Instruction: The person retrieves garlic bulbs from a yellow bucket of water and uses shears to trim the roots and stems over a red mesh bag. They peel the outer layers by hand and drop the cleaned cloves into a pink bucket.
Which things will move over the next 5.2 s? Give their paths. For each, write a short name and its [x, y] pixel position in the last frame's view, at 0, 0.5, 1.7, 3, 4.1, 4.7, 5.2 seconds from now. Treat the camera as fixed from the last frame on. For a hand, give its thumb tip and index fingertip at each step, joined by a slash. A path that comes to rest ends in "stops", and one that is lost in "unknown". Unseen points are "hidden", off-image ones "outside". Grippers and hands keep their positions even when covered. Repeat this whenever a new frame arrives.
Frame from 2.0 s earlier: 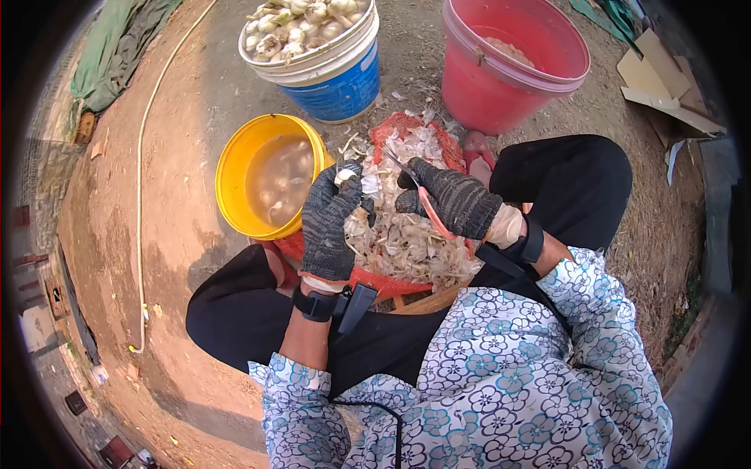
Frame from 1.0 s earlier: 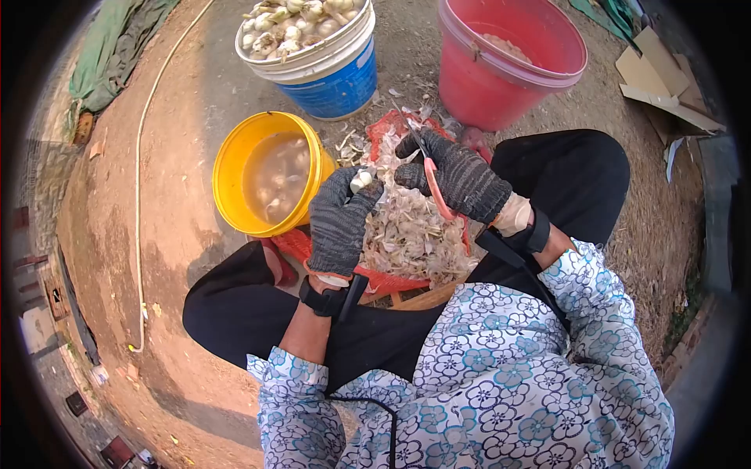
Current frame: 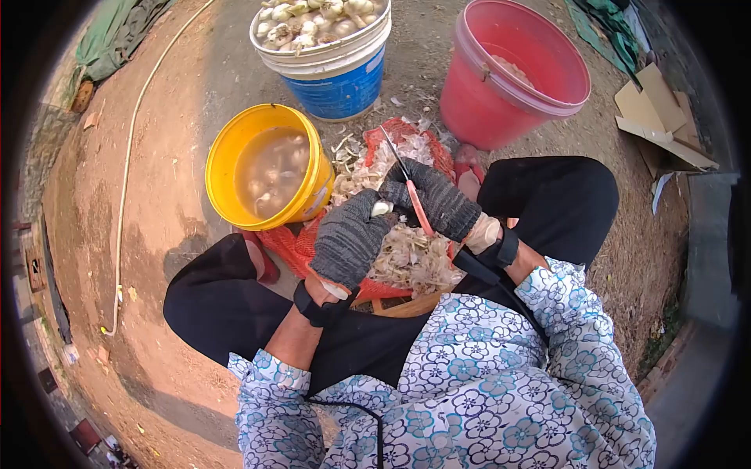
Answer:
pink-handled shears: [410, 184] [408, 188] [424, 189] [410, 199] [423, 164] [414, 184] [396, 205]
garlic bulb with stem: hidden hidden hidden hidden [351, 228] [378, 236] [366, 204]
white garlic clove: [381, 209] [374, 208] hidden hidden [350, 191] hidden hidden
left hand: [387, 217]/[381, 204] [388, 220]/[391, 209] [402, 209]/[397, 174] [378, 201]/[380, 198] [340, 181]/[369, 182] [371, 197]/[394, 196] [356, 186]/[367, 172]
right hand: [397, 185]/[388, 186] [402, 193]/[385, 183] [400, 202]/[395, 190] [404, 201]/[400, 194] [419, 194]/[415, 177] [415, 184]/[413, 170] [401, 198]/[398, 181]

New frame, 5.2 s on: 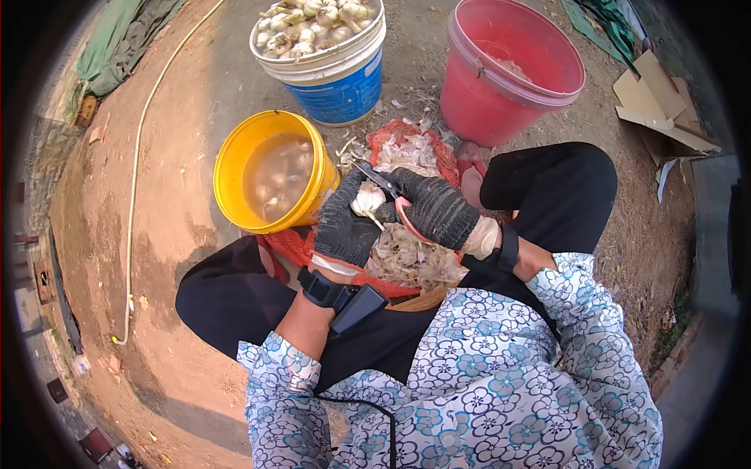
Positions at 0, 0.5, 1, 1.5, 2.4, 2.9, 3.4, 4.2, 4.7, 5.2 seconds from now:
pink-handled shears: [398, 199] [397, 205] [409, 188] [419, 166] [420, 183] [541, 66] [388, 201] [419, 180] [394, 201] [417, 180]
garlic bulb with stem: [368, 199] [368, 206] [375, 219] [370, 220] [361, 220] [365, 215] [368, 197] [355, 205] [363, 207] [372, 209]
white garlic clove: hidden hidden hidden [397, 177] [394, 176] [522, 56] hidden hidden hidden hidden
left hand: [358, 182]/[368, 169] [363, 194]/[363, 177] [360, 189]/[372, 180] [384, 194]/[388, 178] [362, 198]/[367, 187] [366, 198]/[368, 174] [349, 184]/[360, 165] [361, 196]/[366, 183] [371, 188]/[374, 179] [358, 179]/[378, 195]
right hand: [402, 192]/[399, 177] [393, 207]/[385, 190] [403, 204]/[387, 197] [407, 198]/[387, 173] [400, 182]/[389, 166] [522, 62]/[522, 48] [391, 202]/[385, 187] [417, 181]/[392, 183] [392, 198]/[387, 184] [410, 206]/[393, 195]

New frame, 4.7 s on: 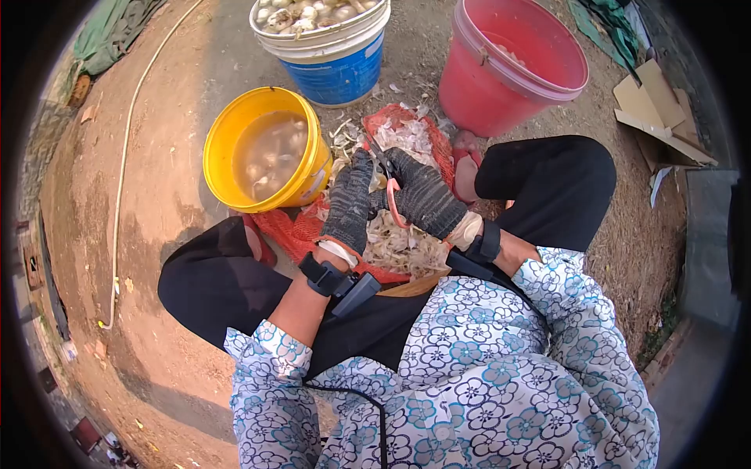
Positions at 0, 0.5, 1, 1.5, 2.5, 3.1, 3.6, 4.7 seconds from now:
pink-handled shears: [391, 182] [417, 161] [471, 122] [596, 200] [382, 156] [415, 124] [394, 161] [395, 141]
garlic bulb with stem: [359, 187] [368, 189] [364, 190] [377, 192] [352, 205] [376, 154] hidden [377, 192]
small garlic clove: hidden [395, 172] [436, 126] hidden hidden hidden hidden hidden
left hand: [368, 168]/[370, 159] [355, 157]/[375, 175] [354, 156]/[377, 173] [365, 166]/[388, 175] [367, 188]/[371, 173] [376, 167]/[378, 146] [375, 178]/[381, 163] [370, 177]/[376, 166]
right hand: [389, 179]/[384, 164] [408, 187]/[391, 175] [455, 148]/[433, 126] [595, 202]/[594, 198] [374, 178]/[358, 156] [406, 124]/[403, 124] [390, 165]/[365, 135] [380, 145]/[377, 149]

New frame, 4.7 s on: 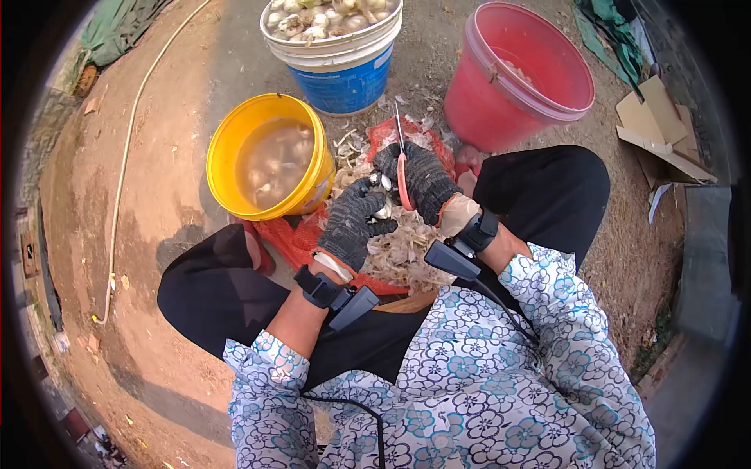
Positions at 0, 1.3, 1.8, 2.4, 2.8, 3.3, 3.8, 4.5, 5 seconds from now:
pink-handled shears: [401, 157] [417, 161] [408, 166] [405, 182] [409, 187] [400, 191] [401, 196] [405, 191] [430, 184]
left hand: [376, 193]/[382, 181] [376, 188]/[376, 180] [375, 183]/[381, 180] [373, 189]/[367, 179] [379, 196]/[377, 193] [368, 194]/[372, 182] [375, 190]/[381, 187] [385, 222]/[399, 205] [404, 202]/[421, 200]
right hand: [387, 160]/[383, 164] [405, 163]/[409, 166] [401, 165]/[400, 154] [406, 181]/[399, 171] [393, 189]/[391, 186] [399, 191]/[397, 177] [396, 192]/[391, 183] [402, 191]/[382, 163] [434, 190]/[433, 175]

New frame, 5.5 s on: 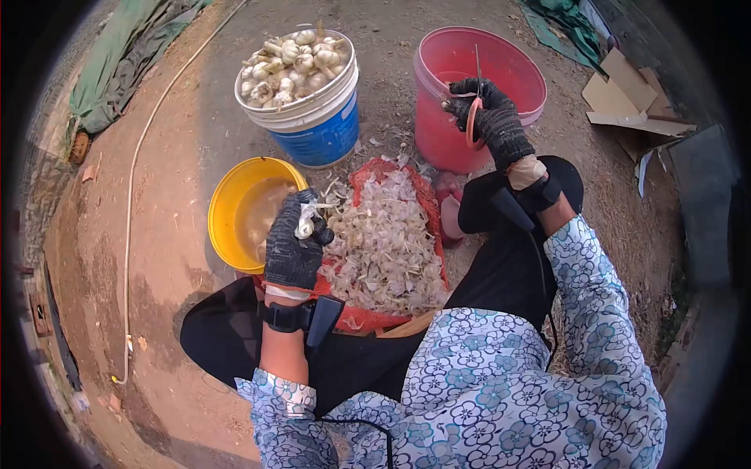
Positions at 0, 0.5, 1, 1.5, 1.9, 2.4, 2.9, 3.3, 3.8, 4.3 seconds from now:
pink-handled shears: [478, 101] [412, 118] [363, 218] [366, 202] [415, 92] [394, 204] [373, 221] [378, 217] [377, 212] [455, 146]
garlic bulb with stem: [306, 219] [279, 229] [286, 241] [296, 235] [332, 224] [364, 215] [355, 221] [354, 239] [359, 230] [359, 224]
left hand: [316, 216]/[318, 200] [295, 231]/[287, 205] [282, 233]/[287, 224] [281, 223]/[297, 216] [324, 227]/[325, 209] [357, 220]/[356, 206] [349, 220]/[350, 208] [347, 224]/[351, 214] [360, 229]/[362, 216] [353, 221]/[356, 207]
right hand: [454, 105]/[458, 89] [401, 124]/[393, 117] [366, 212]/[372, 218] [376, 203]/[370, 199] [433, 102]/[414, 89] [396, 201]/[391, 194] [370, 226]/[366, 217] [373, 216]/[359, 217] [369, 228]/[350, 223] [445, 163]/[441, 155]

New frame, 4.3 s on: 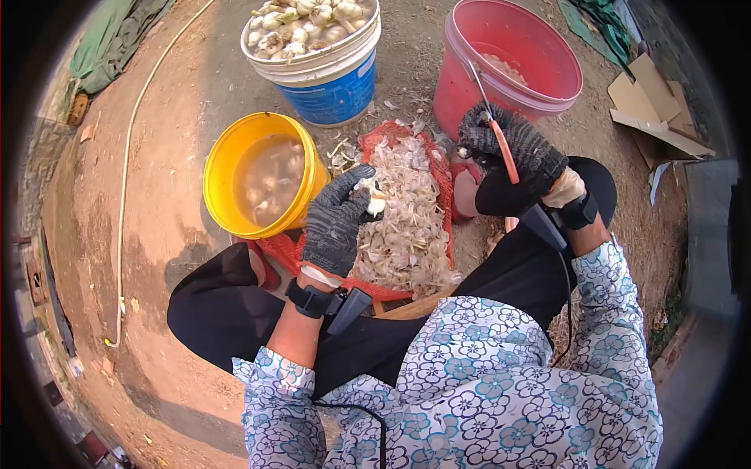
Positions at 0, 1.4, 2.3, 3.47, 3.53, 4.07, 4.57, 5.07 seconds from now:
pink-handled shears: [493, 123] [409, 183] [405, 177] [397, 170] [395, 169] [401, 178] [646, 131] [601, 227]
garlic bulb with stem: [372, 197] [377, 190] [375, 194] [358, 176] hidden hidden hidden hidden
left hand: [365, 193]/[370, 177] [374, 195]/[377, 179] [386, 199]/[374, 170] [350, 168]/[363, 163] [361, 171]/[365, 162] [370, 190]/[365, 169] [319, 198]/[330, 191] [292, 202]/[316, 213]
right hand: [479, 140]/[475, 131] [391, 192]/[390, 185] [389, 189]/[372, 181] [375, 185]/[357, 175] [380, 164]/[359, 169] [370, 172]/[363, 177] [628, 124]/[619, 96] [600, 200]/[596, 210]

